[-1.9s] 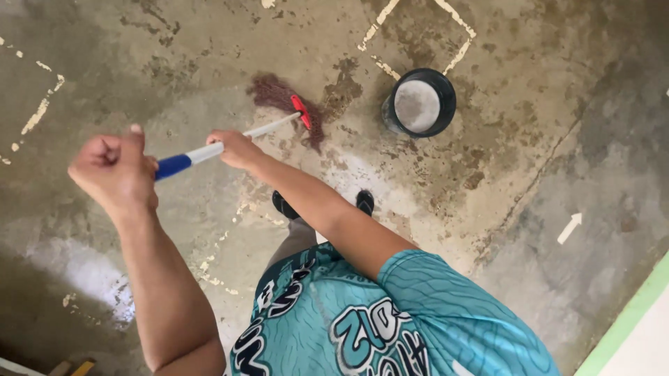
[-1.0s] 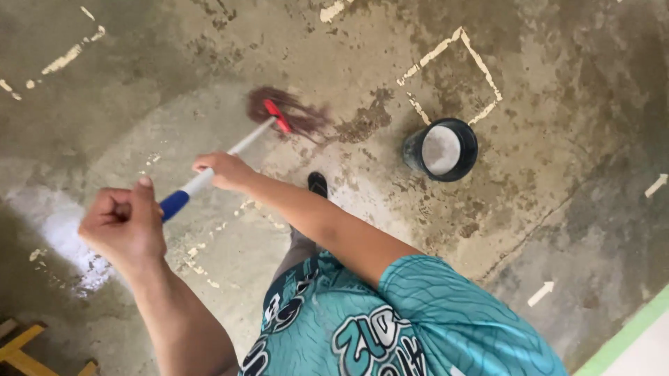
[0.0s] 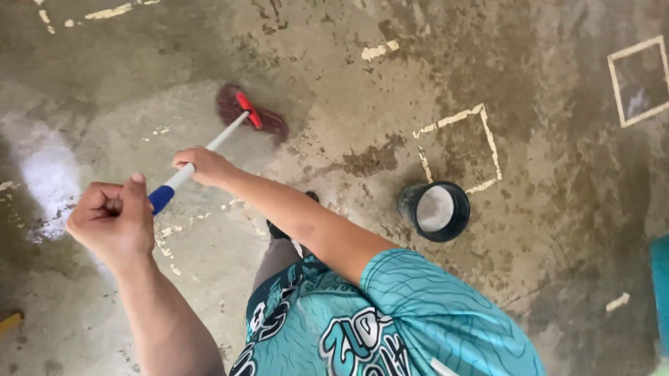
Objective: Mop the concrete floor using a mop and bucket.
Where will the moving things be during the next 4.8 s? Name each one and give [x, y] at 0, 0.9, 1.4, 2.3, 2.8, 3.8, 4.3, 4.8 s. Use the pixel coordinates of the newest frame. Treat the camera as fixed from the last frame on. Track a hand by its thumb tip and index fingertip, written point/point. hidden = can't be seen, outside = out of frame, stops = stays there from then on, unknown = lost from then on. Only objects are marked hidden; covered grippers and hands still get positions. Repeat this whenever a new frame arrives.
string mop with white handle and red head: [214, 145] [217, 106] [198, 95] [74, 84] [223, 115] [74, 98] [178, 98] outside
left hand: [133, 176]/[136, 204] [91, 120]/[91, 135] [40, 71]/[29, 60] outside [100, 40]/[104, 53] outside [75, 116]/[75, 110] outside
right hand: [184, 169]/[183, 166] [186, 135]/[176, 126] [169, 115]/[164, 102] [76, 122]/[59, 118] [217, 119]/[210, 108] [80, 128]/[71, 130] [186, 114]/[182, 116] outside

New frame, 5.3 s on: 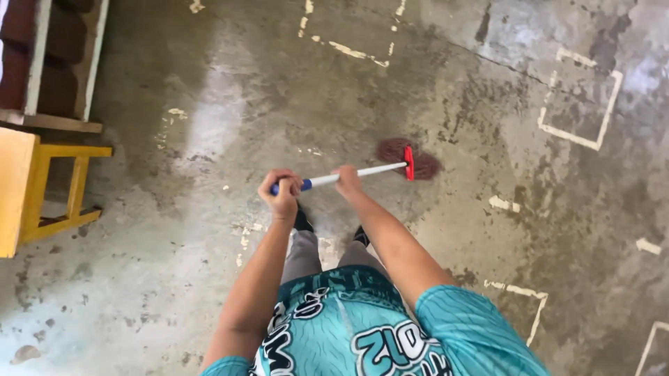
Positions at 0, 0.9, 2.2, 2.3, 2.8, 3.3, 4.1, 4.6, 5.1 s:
string mop with white handle and red head: [362, 173] [323, 177] [398, 231] [384, 230] [340, 252] [258, 230] [159, 157] [69, 233] [110, 114]
left hand: [289, 178]/[291, 177] [232, 161]/[236, 169] [346, 222]/[348, 225] [317, 235]/[317, 241] [267, 278]/[256, 266] [138, 278]/[144, 274] [40, 247]/[33, 245] outside [31, 219]/[23, 211]
right hand: [336, 178]/[330, 175] [302, 180]/[298, 169] [371, 222]/[365, 212] [354, 226]/[348, 211] [312, 244]/[302, 225] [240, 230]/[237, 229] [174, 177]/[166, 174] [90, 270]/[84, 273] [138, 140]/[143, 141]

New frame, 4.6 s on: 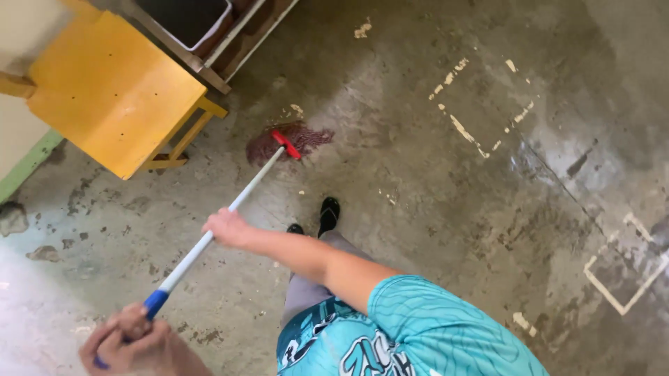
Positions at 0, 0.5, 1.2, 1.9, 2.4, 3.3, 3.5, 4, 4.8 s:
string mop with white handle and red head: [235, 206] [318, 126] [297, 154] [317, 191] [394, 293] [405, 310] [420, 323] [350, 258] [415, 307]
left hand: [117, 319]/[112, 331] [252, 199]/[255, 192] [170, 140]/[171, 133] [239, 180]/[253, 179] [357, 264]/[365, 269] [371, 292]/[369, 293] [389, 311]/[394, 315] [275, 267]/[277, 262] [381, 295]/[388, 297]
right hand: [214, 235]/[208, 235] [298, 141]/[301, 143] [266, 163]/[266, 162] [282, 180]/[282, 173] [364, 266]/[370, 260] [366, 284]/[367, 275] [384, 292]/[385, 285] [300, 232]/[295, 228] [368, 274]/[372, 263]

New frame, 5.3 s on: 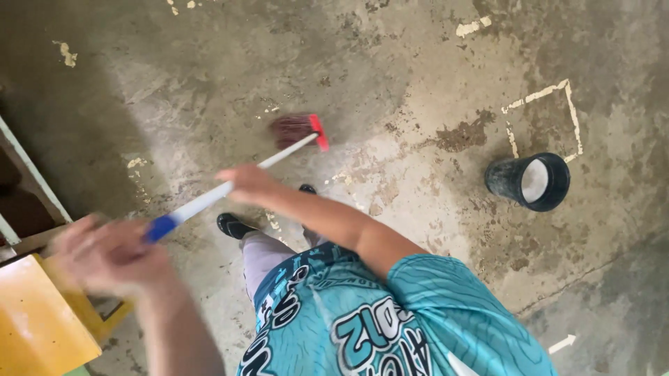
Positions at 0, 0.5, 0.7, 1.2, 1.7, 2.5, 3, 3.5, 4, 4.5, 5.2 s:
string mop with white handle and red head: [261, 166] [341, 156] [263, 179] [249, 183] [164, 240] [298, 194] [178, 245] [333, 196] [263, 205] [390, 191] [402, 197]
left hand: [97, 246]/[127, 244] [264, 187]/[267, 181] [134, 254]/[139, 243] [135, 250]/[128, 241] [10, 363]/outside [194, 220]/[199, 220] outside [237, 212]/[234, 212] [97, 253]/[96, 258] [327, 197]/[325, 192] [344, 149]/[344, 155]
right hand: [231, 193]/[217, 180] [317, 161]/[321, 152] [229, 198]/[237, 192] [242, 193]/[238, 188] [142, 262]/[142, 258] [285, 198]/[283, 191] [156, 257]/[148, 254] [305, 203]/[304, 195] [228, 214]/[224, 211] [355, 188]/[352, 182] [362, 185]/[373, 167]

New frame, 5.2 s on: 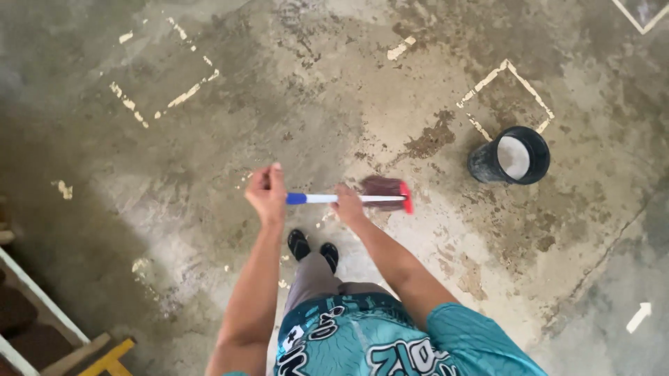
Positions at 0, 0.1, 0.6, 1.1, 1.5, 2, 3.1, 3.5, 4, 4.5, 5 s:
string mop with white handle and red head: [361, 198] [371, 201] [292, 159] [346, 178] [286, 176] [380, 178] [451, 170] [378, 127] [421, 158] [347, 154] [410, 171]
left hand: [276, 168]/[279, 173] [304, 178]/[306, 179] [208, 159]/[201, 163] [284, 140]/[281, 145] [192, 144]/[183, 150] [317, 148]/[314, 152] [409, 147]/[404, 154] [341, 98]/[338, 115] [376, 116]/[369, 126] [270, 118]/[268, 123] [369, 130]/[357, 139]
right hand: [331, 204]/[335, 184] [340, 206]/[349, 186] [248, 177]/[252, 175] [323, 184]/[320, 178] [256, 193]/[247, 190] [344, 192]/[341, 188] [414, 181]/[408, 176] [337, 150]/[325, 141] [383, 168]/[380, 158] [307, 169]/[299, 158] [369, 181]/[368, 169]

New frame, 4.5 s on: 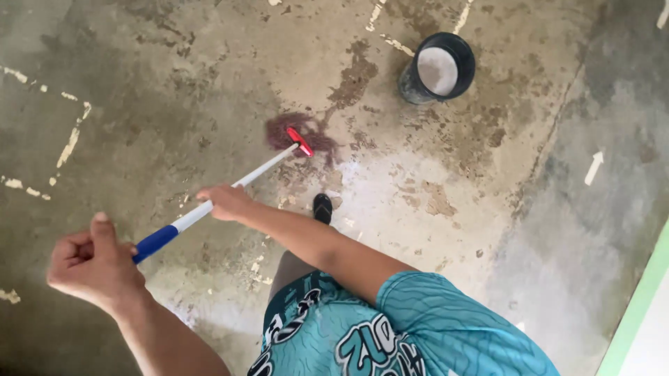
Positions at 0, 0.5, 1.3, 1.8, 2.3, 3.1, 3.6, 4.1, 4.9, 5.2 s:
string mop with white handle and red head: [241, 184] [321, 166] [399, 173] [385, 173] [462, 164] [492, 78] [539, 26] outside [469, 1] [448, 30]
left hand: [106, 222]/[105, 232] [240, 166]/[232, 181] [343, 177]/[338, 187] [314, 182]/[321, 190] [421, 151]/[417, 158] [441, 57]/[435, 52] [473, 72]/[468, 75] [475, 94]/[472, 97] [442, 55]/[439, 49] [450, 42]/[445, 39]
right hand: [214, 208]/[200, 199] [292, 180]/[285, 167] [366, 184]/[360, 177] [340, 191]/[337, 193] [419, 171]/[414, 169] [508, 45]/[509, 41] unknown

